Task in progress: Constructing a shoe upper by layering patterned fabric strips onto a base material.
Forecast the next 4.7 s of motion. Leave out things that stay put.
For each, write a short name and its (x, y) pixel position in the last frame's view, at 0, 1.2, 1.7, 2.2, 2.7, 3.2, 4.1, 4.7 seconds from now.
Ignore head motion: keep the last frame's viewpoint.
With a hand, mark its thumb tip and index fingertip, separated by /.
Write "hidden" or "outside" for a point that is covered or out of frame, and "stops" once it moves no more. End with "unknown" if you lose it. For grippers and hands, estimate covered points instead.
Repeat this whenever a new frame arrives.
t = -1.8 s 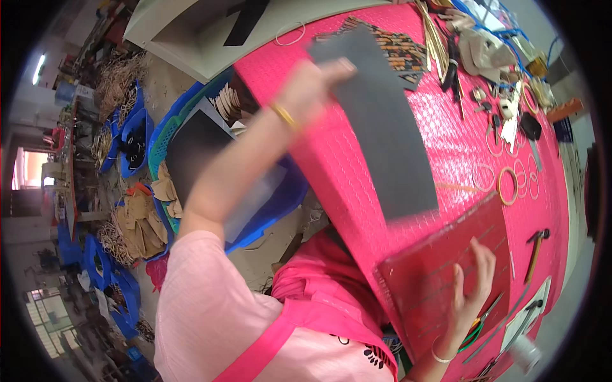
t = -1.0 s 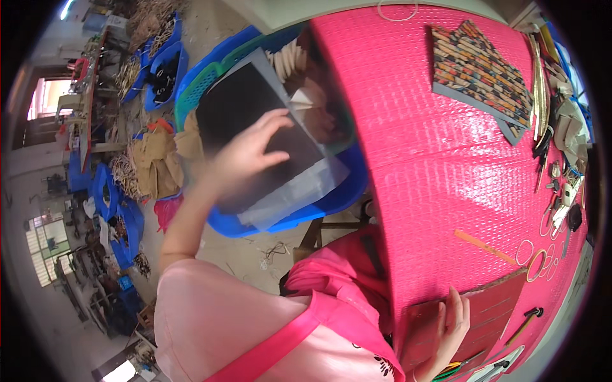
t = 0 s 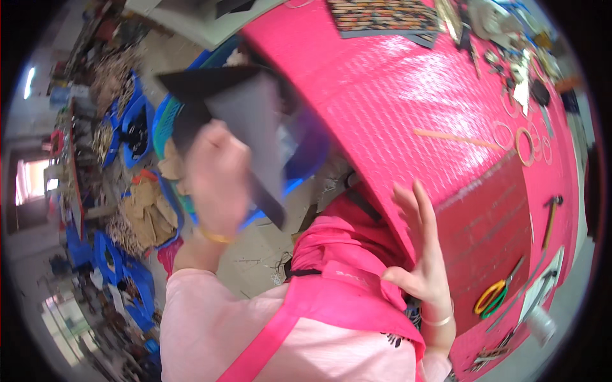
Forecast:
grey base sheet: (239, 119) (480, 250) (468, 251) (468, 251) (466, 252) (453, 248) stops
flat orange strip: (459, 139) (463, 138) outside hidden hidden hidden hidden hidden
bundle of patterned fabric strips: (490, 357) (490, 357) (490, 357) (490, 357) (490, 357) (489, 350) (527, 317) (517, 200)
floral fabric strip: hidden hidden hidden hidden hidden hidden (513, 328) (476, 175)
left hand: (233, 145)/(238, 141) (459, 173)/(463, 169) (421, 35)/(417, 33) unknown
right hand: (370, 281)/(414, 181) (462, 258)/(492, 236) (458, 260)/(487, 238) (454, 254)/(482, 231) (475, 265)/(495, 249) (493, 344)/(483, 366) (513, 325)/(521, 319) (509, 233)/(519, 217)

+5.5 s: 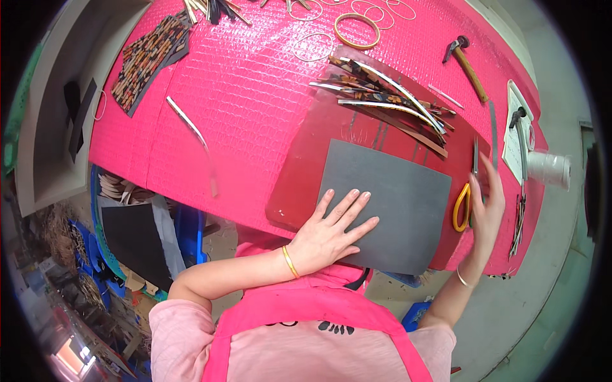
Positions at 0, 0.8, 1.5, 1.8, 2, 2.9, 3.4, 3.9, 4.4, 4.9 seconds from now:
bundle of patterned fabric strips: (392, 97) (368, 86) (368, 79) (389, 91) stops
plain brown strip: (406, 131) (423, 143) (411, 174) (131, 137) (148, 127) (200, 127) stops
floral fabric strip: hidden hidden hidden (294, 129) (242, 118) (371, 185) (357, 185) (371, 197) (395, 187) (381, 171)
left hand: (353, 249)/(377, 219) (394, 136)/(394, 131) (358, 162)/(359, 154) (134, 163)/(130, 148) (147, 152)/(139, 138) (321, 181)/(331, 188) (329, 195)/(334, 189) (333, 213)/(336, 207) (325, 209)/(327, 190) (325, 217)/(331, 181)
right hand: (466, 176)/(475, 154) (405, 98)/(408, 94) (399, 88)/(400, 80) (248, 129)/(244, 118) (203, 120)/(204, 106) (365, 172)/(372, 172) (351, 195)/(346, 185) (360, 200)/(364, 197) (379, 187)/(380, 181) (352, 161)/(359, 173)

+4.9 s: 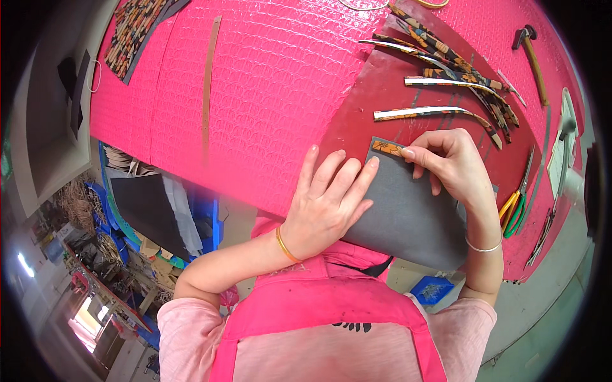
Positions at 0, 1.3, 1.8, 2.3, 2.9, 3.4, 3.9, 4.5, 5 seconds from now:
floral fabric strip: (443, 110) (443, 110) (443, 110) (443, 110) (462, 116) (456, 229) (439, 211) (445, 217) (438, 192)
yellow and green scissors: (518, 197) (518, 197) (518, 197) (515, 193) (517, 244) stops
left hand: (360, 205)/(375, 166) (420, 215)/(446, 170) (441, 222)/(468, 183) (452, 201)/(478, 178) (417, 131)/(412, 126) (424, 216)/(427, 206) (412, 210)/(417, 204) (401, 210)/(410, 206) (357, 199)/(374, 170)
right hand: (403, 147)/(408, 161) (464, 180)/(476, 190) (486, 182)/(489, 192) (505, 214)/(522, 198) (496, 281)/(494, 274) (438, 220)/(433, 222) (429, 217)/(434, 207) (524, 230)/(518, 225) (413, 181)/(415, 186)

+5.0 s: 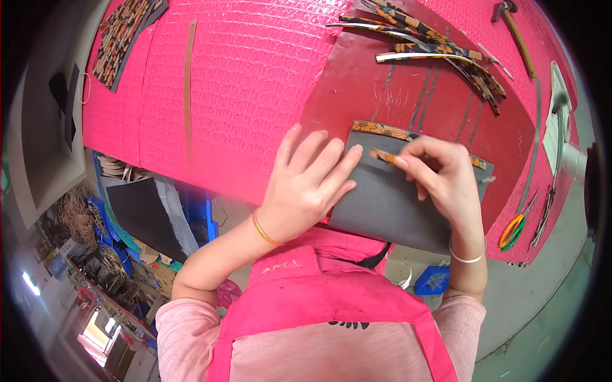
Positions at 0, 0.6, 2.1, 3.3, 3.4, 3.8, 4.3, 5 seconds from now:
floral fabric strip: (426, 170) (423, 152) stops
floral fabric strip: (437, 55) (437, 55) (437, 55) (422, 142) (421, 145) (429, 171) (421, 182) (436, 185)
left hand: (343, 184)/(356, 153) (335, 181)/(353, 160) (433, 200)/(462, 169) (392, 139)/(394, 130) (393, 145)/(392, 135) (396, 165)/(397, 160) (391, 181)/(389, 174) (361, 185)/(363, 178)
right hand: (398, 161)/(401, 166) (375, 142)/(392, 146) (502, 199)/(503, 206) (412, 140)/(413, 132) (409, 142)/(411, 137) (418, 165)/(422, 162) (405, 177)/(409, 171) (405, 179)/(406, 170)

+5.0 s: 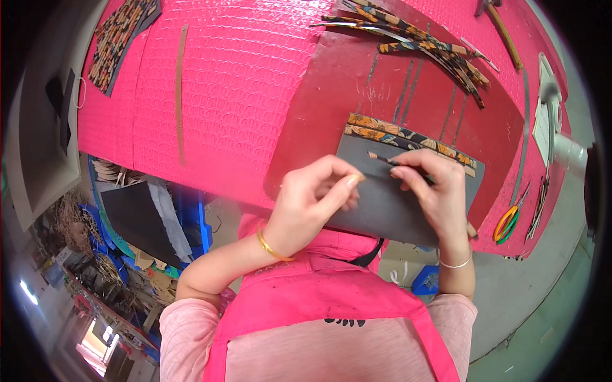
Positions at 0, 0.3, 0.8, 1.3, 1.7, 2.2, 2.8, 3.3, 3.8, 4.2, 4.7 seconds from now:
floral fabric strip: (424, 177) (408, 159) (417, 162) (401, 157) (393, 156) (393, 155) (408, 159) stops
floral fabric strip: (428, 46) (428, 46) (428, 46) (428, 46) (428, 46) (428, 46) (431, 48) (423, 143) (427, 180) (427, 193) (405, 169)
white tape backing strip: hidden (420, 206) hidden hidden hidden (477, 188) hidden hidden hidden hidden hidden
left hand: (348, 179)/(350, 173) (333, 189)/(343, 156) (331, 185)/(342, 160) (324, 181)/(340, 152) (398, 199)/(425, 161) (422, 205)/(450, 173) (411, 191)/(434, 177) (389, 146)/(394, 137) (378, 168)/(379, 170) (347, 200)/(349, 179) (328, 196)/(339, 166)
right hand: (392, 174)/(394, 165) (370, 142)/(375, 148) (373, 149)/(394, 156) (440, 167)/(446, 172) (452, 172)/(459, 180) (495, 192)/(496, 203) (418, 70)/(410, 54) (416, 147)/(419, 137) (489, 171)/(492, 163) (400, 187)/(405, 179) (364, 151)/(369, 155)

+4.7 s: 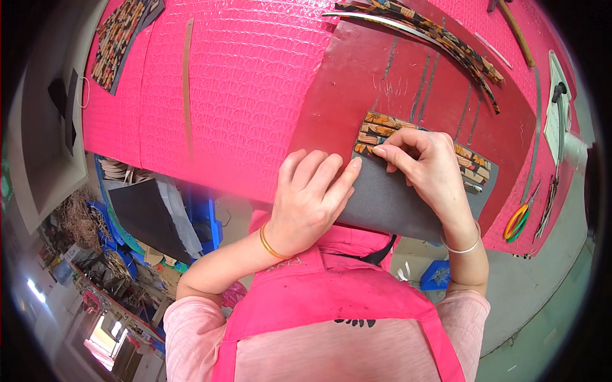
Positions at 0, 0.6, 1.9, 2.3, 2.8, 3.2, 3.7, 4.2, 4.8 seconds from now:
white tape backing strip: (473, 187) hidden (440, 174) (494, 194) (448, 231) (453, 224) (458, 222) hidden hidden
left hand: (342, 193)/(354, 163) (331, 186)/(346, 164) (389, 199)/(414, 161) (392, 200)/(420, 165) (392, 197)/(420, 163) (392, 202)/(418, 167) (428, 212)/(455, 179) (427, 207)/(457, 172) (381, 170)/(402, 128)
right hand: (380, 147)/(384, 152) (449, 185)/(455, 187) (452, 176)/(447, 179) (531, 228)/(542, 222) (467, 188)/(467, 189) (462, 177)/(464, 181) (471, 180)/(475, 186) (450, 258)/(461, 234) (411, 56)/(411, 33)

